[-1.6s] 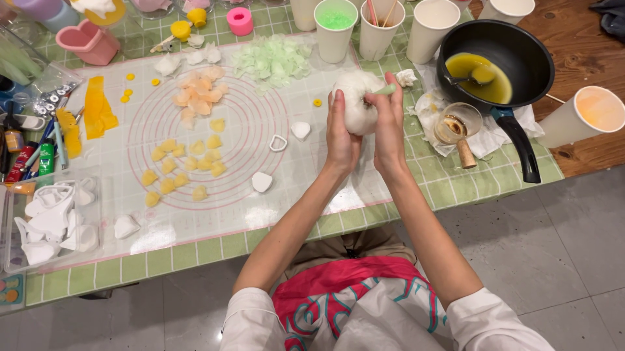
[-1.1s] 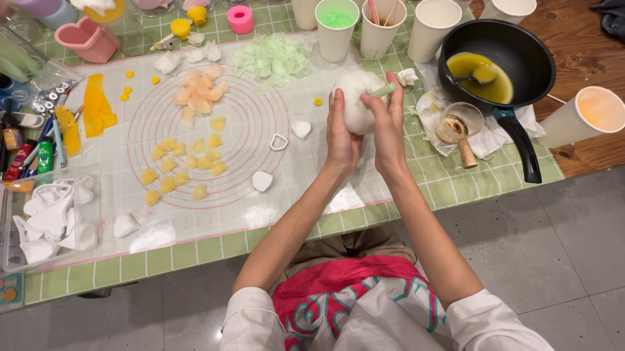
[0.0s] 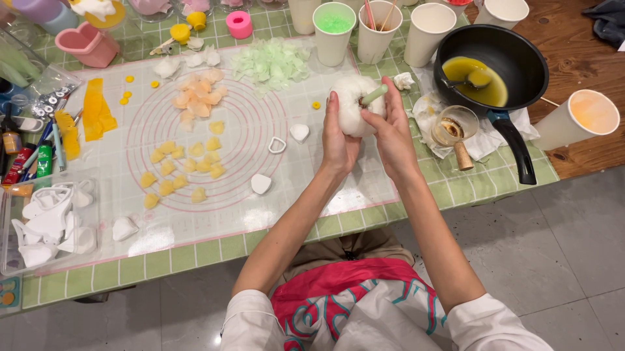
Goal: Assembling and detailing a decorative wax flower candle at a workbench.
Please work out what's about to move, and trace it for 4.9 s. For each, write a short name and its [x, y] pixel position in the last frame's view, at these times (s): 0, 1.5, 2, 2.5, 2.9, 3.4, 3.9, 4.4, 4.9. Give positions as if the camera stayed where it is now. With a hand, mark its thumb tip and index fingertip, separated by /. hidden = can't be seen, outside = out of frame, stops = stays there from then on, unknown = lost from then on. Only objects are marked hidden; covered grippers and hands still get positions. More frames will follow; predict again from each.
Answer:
white and green wax flower candle: [357, 105] [371, 97] [365, 111] [362, 114] stops
small glass pouring cup with wooden handle: [456, 127] [456, 127] [456, 127] [456, 127] [457, 126] [414, 93] [389, 86] stops
left hand: [327, 97]/[352, 86] [310, 93]/[362, 77] [322, 92]/[363, 73] [323, 92]/[363, 79] [320, 94]/[357, 78] [316, 100]/[351, 89] stops
right hand: [364, 113]/[383, 76] [381, 73]/[367, 74] [401, 87]/[392, 61] [473, 153]/[491, 136] [462, 150]/[443, 155] [436, 123]/[422, 130] [412, 112]/[403, 120] stops

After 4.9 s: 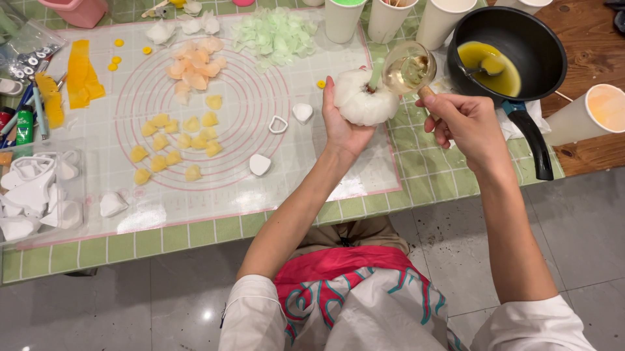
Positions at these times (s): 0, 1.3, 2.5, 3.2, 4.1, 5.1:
white and green wax flower candle: [366, 97] [367, 96] [362, 95] [395, 83] [394, 79] [455, 48]
small glass pouring cup with wooden handle: [409, 68] [409, 66] [461, 92] [496, 113] [525, 122] [525, 122]
left hand: [326, 79]/[363, 68] [328, 77]/[364, 66] [323, 79]/[364, 68] [358, 66]/[393, 56] [357, 62]/[395, 53] [419, 0]/[433, 24]
right hand: [430, 97]/[417, 106] [430, 94]/[418, 102] [473, 119]/[448, 125] [481, 133]/[459, 137] [456, 108]/[458, 90] [482, 35]/[464, 31]

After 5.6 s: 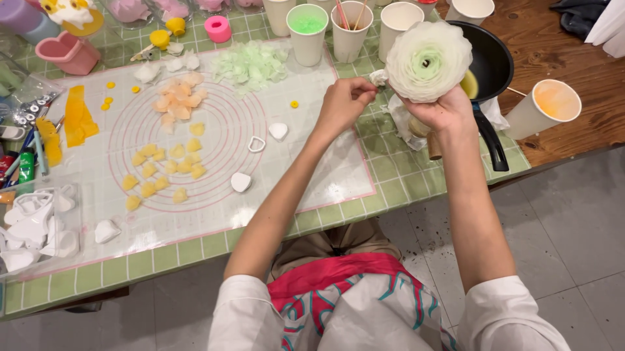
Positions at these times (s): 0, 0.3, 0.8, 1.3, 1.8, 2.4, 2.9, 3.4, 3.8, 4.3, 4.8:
white and green wax flower candle: [429, 61] [432, 61] [439, 62] [436, 62] [436, 64] [450, 78] [448, 88] [443, 91] [436, 93] stops
left hand: [373, 93]/[375, 90] [391, 97]/[393, 97] [392, 103]/[398, 90] [389, 109]/[399, 93] [388, 109]/[399, 96] [376, 92]/[372, 95] [383, 100]/[379, 86] [419, 88]/[412, 86] [417, 89]/[407, 87] [409, 86]/[406, 84] [410, 87]/[406, 85]
right hand: [434, 56]/[416, 49] [438, 64]/[418, 54] [443, 65]/[427, 52] [451, 70]/[436, 57] [451, 72]/[437, 58] [449, 79]/[435, 64] [456, 88]/[441, 76] [459, 92]/[445, 78] [453, 98]/[444, 81] stops

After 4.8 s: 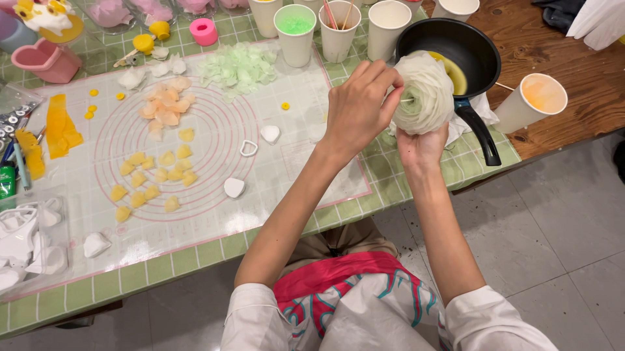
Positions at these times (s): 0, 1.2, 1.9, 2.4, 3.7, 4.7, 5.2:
white and green wax flower candle: [423, 94] [437, 88] [427, 91] stops
left hand: [398, 89]/[394, 87] [345, 105]/[352, 93] [382, 107]/[371, 105] [384, 112]/[372, 104] [371, 114]/[371, 91] [366, 97]/[376, 95] [342, 97]/[347, 108]
right hand: [439, 98]/[429, 83] [439, 87]/[421, 75] [430, 90]/[409, 80] [427, 91]/[406, 81] [427, 86]/[411, 75] [428, 88]/[407, 77] [436, 87]/[423, 80]

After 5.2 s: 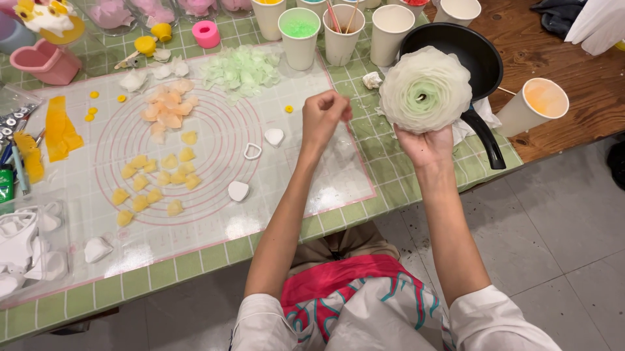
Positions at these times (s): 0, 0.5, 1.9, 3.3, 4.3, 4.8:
white and green wax flower candle: [426, 91] [404, 89] [346, 103] stops
left hand: [343, 99]/[348, 110] [324, 76]/[350, 65] [304, 87]/[341, 76] stops
right hand: [437, 89]/[424, 83] [437, 71]/[418, 65] [381, 121]/[379, 91] [367, 96]/[353, 81] [358, 118]/[352, 109] [348, 121]/[344, 110]

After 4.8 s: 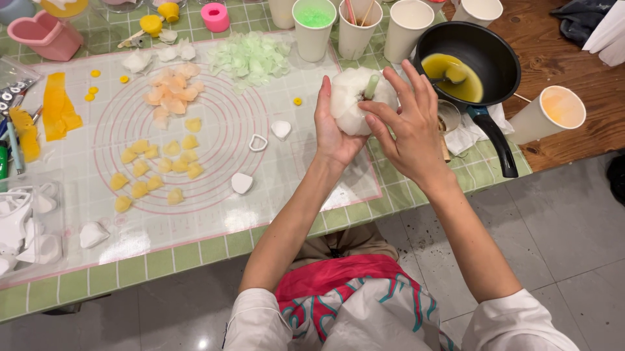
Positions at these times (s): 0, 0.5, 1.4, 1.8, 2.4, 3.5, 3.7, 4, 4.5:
white and green wax flower candle: [361, 100] [363, 101] [369, 94] [425, 60] [419, 74] [415, 105] [414, 106] [402, 106] [382, 101]
left hand: [321, 80]/[361, 74] [325, 80]/[364, 74] [332, 59]/[373, 59] [397, 96]/[367, 33] [414, 117]/[412, 24] [398, 111]/[400, 89] [394, 111]/[397, 91] [383, 110]/[389, 88] [365, 90]/[374, 80]
right hand: [368, 118]/[364, 106] [369, 118]/[366, 102] [381, 90]/[380, 75] [429, 69]/[406, 61] [415, 91]/[398, 86] [422, 113]/[398, 100] [419, 112]/[395, 97] [404, 116]/[389, 107] [432, 101]/[387, 99]

